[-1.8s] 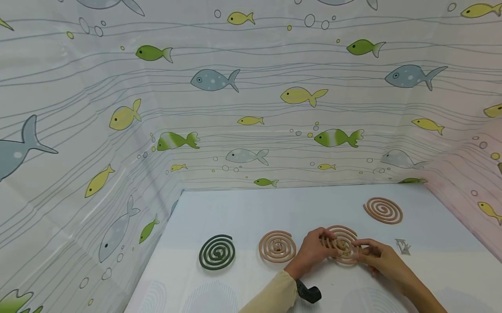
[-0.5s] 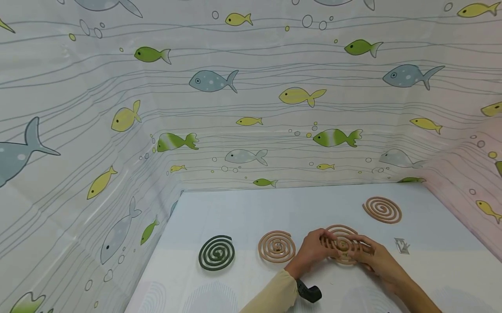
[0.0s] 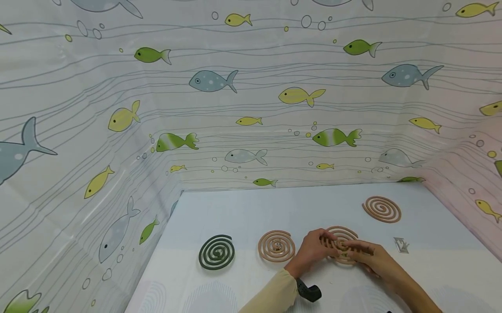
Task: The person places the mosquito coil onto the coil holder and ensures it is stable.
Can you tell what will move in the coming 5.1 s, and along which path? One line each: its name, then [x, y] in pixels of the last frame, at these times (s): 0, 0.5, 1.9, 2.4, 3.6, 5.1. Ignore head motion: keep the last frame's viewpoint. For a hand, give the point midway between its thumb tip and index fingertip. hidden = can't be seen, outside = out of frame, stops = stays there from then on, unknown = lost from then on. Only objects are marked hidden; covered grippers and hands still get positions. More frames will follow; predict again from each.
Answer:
left hand: [334, 248] [335, 248] [331, 246] [329, 242] [331, 215] [368, 214]
right hand: [342, 249] [340, 250] [337, 245] [341, 240] [368, 227] [395, 213]

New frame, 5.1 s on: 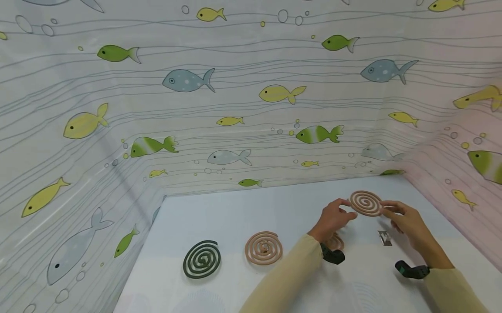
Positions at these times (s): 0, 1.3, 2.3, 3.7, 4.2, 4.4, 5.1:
tan spiral mosquito coil: [366, 203] [365, 202] [364, 202] [364, 203] [367, 208] [368, 212] [373, 219]
left hand: [352, 211] [353, 207] [350, 206] [356, 205] [359, 208] [361, 213] [367, 222]
right hand: [378, 207] [379, 205] [376, 202] [376, 201] [378, 207] [379, 209] [384, 217]

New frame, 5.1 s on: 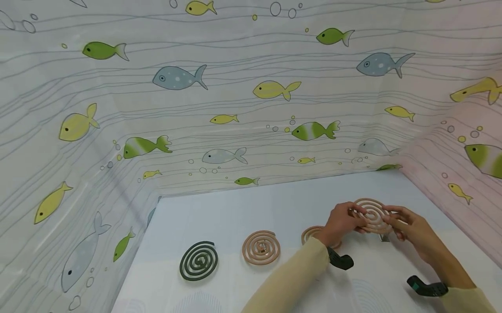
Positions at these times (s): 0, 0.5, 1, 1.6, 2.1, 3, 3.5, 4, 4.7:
tan spiral mosquito coil: [371, 216] [378, 222] [380, 226] [386, 231] [389, 234] stops
left hand: [365, 219] [370, 223] [373, 228] [380, 233] [382, 236] [380, 239] [381, 238] stops
right hand: [381, 213] [386, 218] [389, 223] [395, 228] [396, 231] stops

